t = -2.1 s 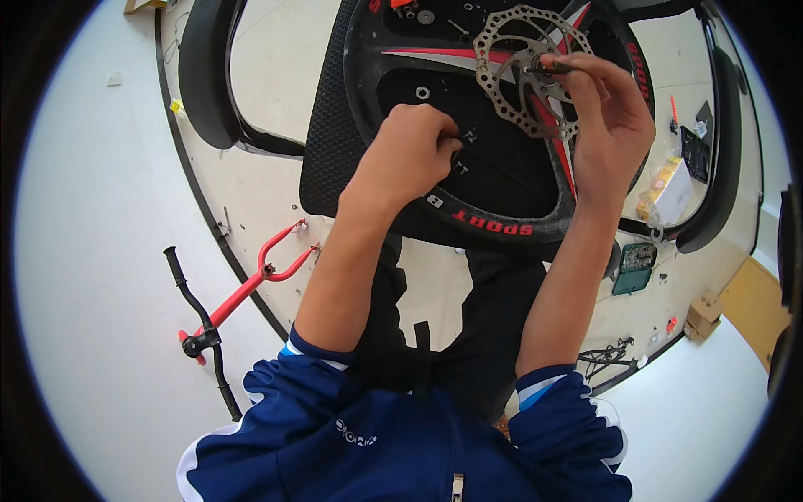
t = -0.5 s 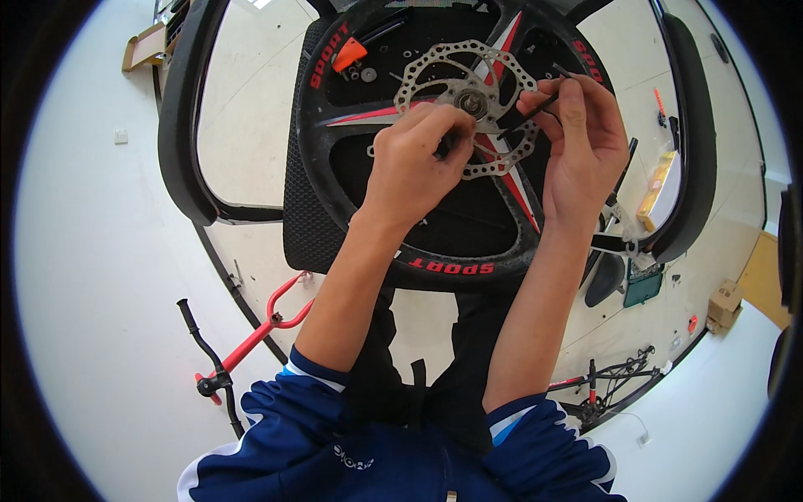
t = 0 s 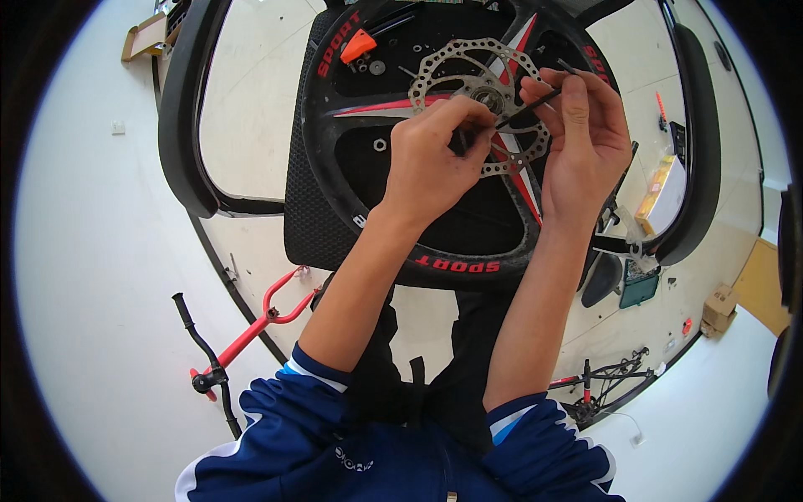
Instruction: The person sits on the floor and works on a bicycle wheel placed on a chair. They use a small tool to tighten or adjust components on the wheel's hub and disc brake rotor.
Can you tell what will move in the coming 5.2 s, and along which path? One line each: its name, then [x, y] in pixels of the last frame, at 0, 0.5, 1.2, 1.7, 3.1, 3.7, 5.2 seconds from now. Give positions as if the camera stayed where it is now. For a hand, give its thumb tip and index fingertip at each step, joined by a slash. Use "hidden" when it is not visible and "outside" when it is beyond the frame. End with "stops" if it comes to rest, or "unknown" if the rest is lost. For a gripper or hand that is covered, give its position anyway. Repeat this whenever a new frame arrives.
black L-shaped hex key: [531, 105] [518, 106] [509, 109] [504, 110] [516, 110] [510, 108] [517, 101]
right hand: [572, 81]/[567, 67] [555, 82]/[552, 66] [536, 96]/[544, 71] [523, 105]/[532, 81] [534, 106]/[545, 82] [520, 102]/[533, 80] [503, 111]/[512, 88]

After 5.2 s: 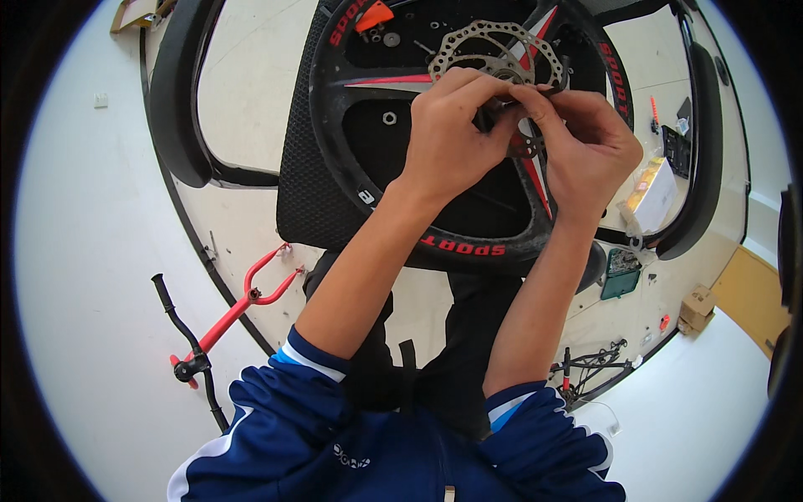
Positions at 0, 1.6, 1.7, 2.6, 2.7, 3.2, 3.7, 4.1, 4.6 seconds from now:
black L-shaped hex key: [542, 88] [541, 83] [541, 83] [546, 95] [547, 94] [548, 98] [531, 103] [535, 91] [565, 95]
left hand: [506, 107]/[515, 86] [509, 106]/[528, 88] [509, 106]/[527, 89] [513, 109]/[515, 98] [513, 110]/[513, 98] [516, 108]/[515, 99] [513, 112]/[514, 102] [521, 105]/[519, 94] [454, 85]/[447, 79]
right hand: [529, 95]/[540, 75] [538, 93]/[543, 73] [536, 93]/[540, 73] [548, 89]/[563, 71] [546, 87]/[564, 71] [553, 88]/[567, 78] [535, 106]/[564, 100] [543, 81]/[570, 99] [596, 87]/[603, 87]

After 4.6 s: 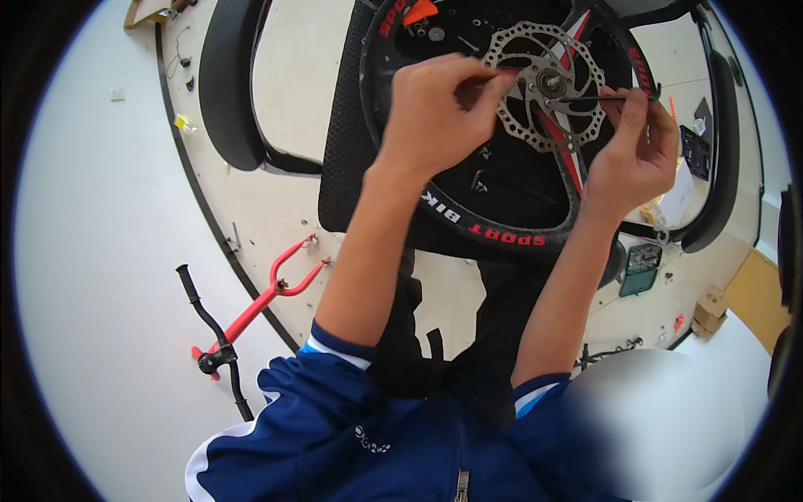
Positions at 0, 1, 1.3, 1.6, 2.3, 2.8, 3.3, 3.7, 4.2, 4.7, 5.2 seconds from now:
black L-shaped hex key: [605, 98] [601, 115] [602, 117] [601, 116] [609, 95] [594, 89] [603, 90] [601, 91] [592, 87] [592, 94] [601, 90]
left hand: [506, 82]/[498, 76] [543, 116]/[550, 104] [555, 103]/[567, 94] [553, 103]/[565, 93] [557, 110]/[558, 96] [563, 109]/[565, 93] [564, 109]/[566, 94] [567, 105]/[564, 97] [565, 105]/[558, 96] [563, 105]/[564, 94] [562, 105]/[566, 94]
right hand: [633, 92]/[637, 92] [629, 97]/[625, 96] [628, 97]/[625, 98] [628, 97]/[626, 95] [642, 90]/[643, 88] [605, 85]/[612, 74] [597, 89]/[611, 85] [603, 90]/[602, 78] [596, 89]/[585, 73] [594, 87]/[600, 85] [589, 90]/[594, 75]

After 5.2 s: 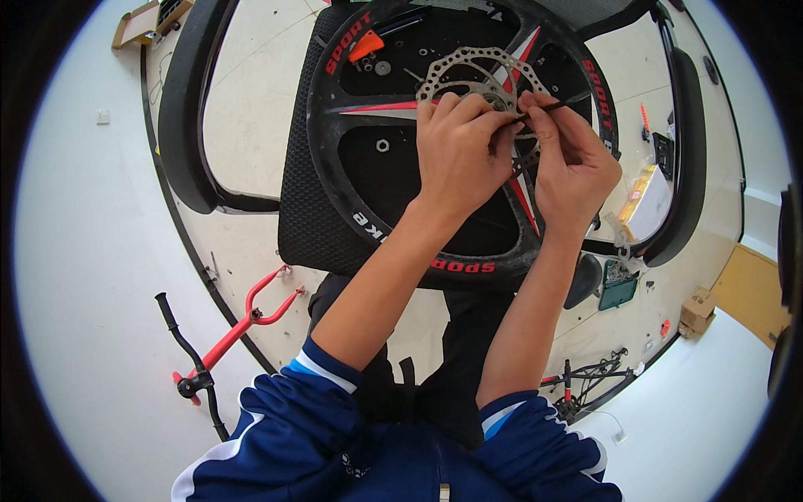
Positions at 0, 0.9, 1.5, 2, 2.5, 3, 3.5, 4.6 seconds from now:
black L-shaped hex key: [545, 109] [549, 113] [550, 123] [565, 125] [578, 128] [590, 130] [577, 131] [542, 101]
left hand: [507, 129]/[510, 117] [508, 130]/[519, 115] [534, 119]/[530, 98] [487, 88]/[482, 77] [509, 131]/[511, 118] [508, 131]/[513, 122] [521, 130]/[536, 120] [513, 124]/[521, 110]
right hand: [530, 112]/[535, 95] [538, 112]/[541, 96] [533, 112]/[545, 124] [579, 117]/[576, 131] [547, 122]/[551, 119] [595, 124]/[591, 119] [603, 134]/[602, 117] [537, 110]/[540, 97]

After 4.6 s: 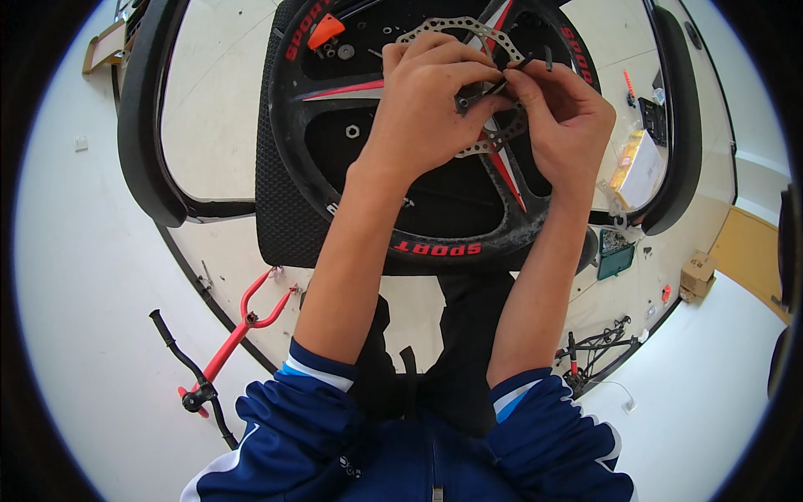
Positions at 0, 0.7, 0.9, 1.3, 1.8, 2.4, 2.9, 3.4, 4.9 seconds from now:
black L-shaped hex key: [518, 68] [525, 86] [514, 80] [527, 69] [520, 72] [534, 67] [533, 65] [539, 69] [499, 82]
right hand: [513, 77]/[516, 64] [543, 63]/[549, 60] [525, 62]/[526, 57] [526, 73]/[529, 50] [520, 70]/[532, 50] [514, 63]/[530, 48] [516, 68]/[517, 48] [588, 80]/[516, 50] [537, 67]/[508, 61]

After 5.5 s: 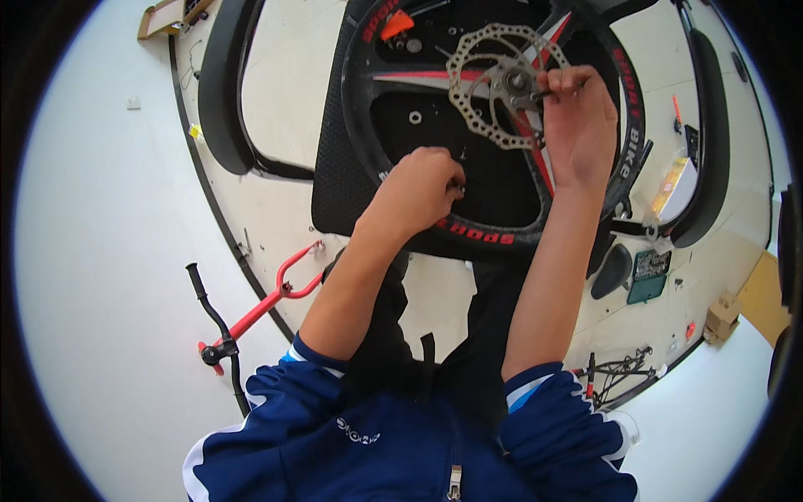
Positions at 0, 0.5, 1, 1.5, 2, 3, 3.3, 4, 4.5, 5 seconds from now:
black L-shaped hex key: [547, 93] [554, 92] [553, 91] [552, 92] [551, 92] [550, 90] [550, 91] [548, 90] [551, 91] [522, 55]
small rotor bolt: [459, 188] [480, 131] [503, 63] [505, 67] [510, 65] [508, 66] [501, 67] [507, 67] [507, 67] hidden
left hand: [454, 193]/[458, 183] [486, 108]/[492, 94] [499, 71]/[496, 59] [501, 75]/[496, 65] [503, 74]/[502, 63] [498, 76]/[505, 61] [492, 72]/[500, 58] [497, 77]/[505, 60] [496, 72]/[495, 55] [497, 77]/[507, 61]
right hand: [592, 79]/[567, 76] [596, 82]/[566, 81] [602, 87]/[569, 83] [607, 88]/[574, 81] [609, 89]/[576, 78] [605, 85]/[572, 80] [609, 87]/[572, 78] [602, 87]/[571, 77] [618, 97]/[587, 93] [574, 33]/[548, 26]

